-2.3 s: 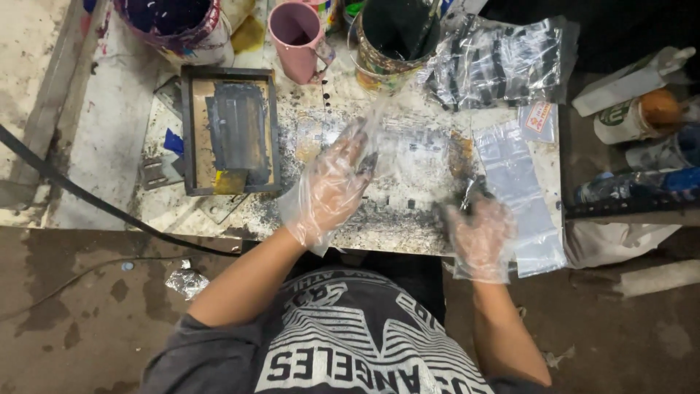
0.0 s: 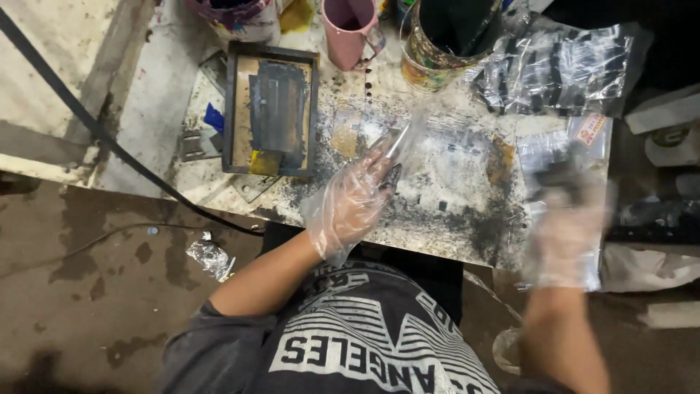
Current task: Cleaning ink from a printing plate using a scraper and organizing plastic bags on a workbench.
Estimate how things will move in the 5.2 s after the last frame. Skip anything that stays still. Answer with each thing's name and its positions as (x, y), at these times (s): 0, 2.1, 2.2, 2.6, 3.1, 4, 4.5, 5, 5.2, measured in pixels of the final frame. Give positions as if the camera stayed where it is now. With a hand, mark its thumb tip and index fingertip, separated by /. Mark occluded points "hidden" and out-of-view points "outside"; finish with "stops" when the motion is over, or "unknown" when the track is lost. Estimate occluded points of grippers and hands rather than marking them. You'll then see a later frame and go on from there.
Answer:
clear plastic bag: (407, 137) (422, 165) (426, 163) (434, 162) (432, 163) (428, 161) (425, 159) (422, 148) (422, 149)
left hand: (396, 187)/(392, 149) (316, 162)/(318, 151) (328, 163)/(331, 138) (344, 143)/(346, 134) (344, 152)/(345, 145) (338, 161)/(357, 145) (330, 160)/(346, 148) (379, 190)/(379, 155) (339, 166)/(366, 152)
right hand: (557, 174)/(552, 170) (490, 190)/(502, 175) (490, 191)/(501, 173) (488, 193)/(497, 178) (483, 192)/(492, 181) (485, 188)/(497, 182) (492, 194)/(505, 187) (451, 196)/(449, 179) (454, 196)/(468, 181)

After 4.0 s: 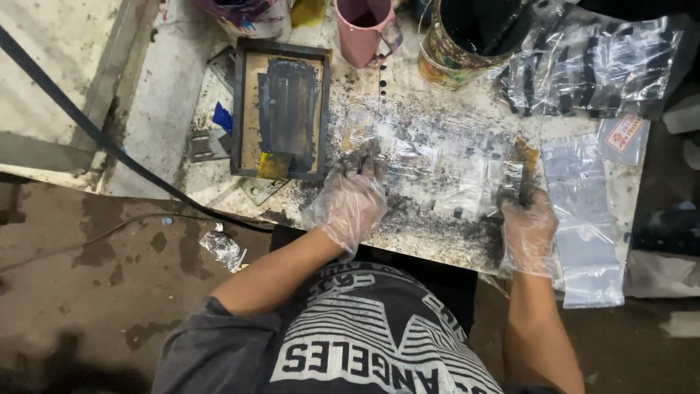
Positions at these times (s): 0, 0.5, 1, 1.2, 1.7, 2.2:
clear plastic bag: (440, 164) (436, 161) (434, 151) (433, 151) (430, 153) (426, 156)
left hand: (344, 164)/(364, 147) (336, 162)/(353, 148) (386, 193)/(387, 156) (346, 167)/(374, 153) (326, 164)/(361, 149) (339, 167)/(347, 150)
right hand: (500, 193)/(513, 187) (506, 199)/(521, 192) (462, 204)/(460, 187) (466, 202)/(481, 185) (485, 199)/(485, 193) (487, 213)/(483, 194)

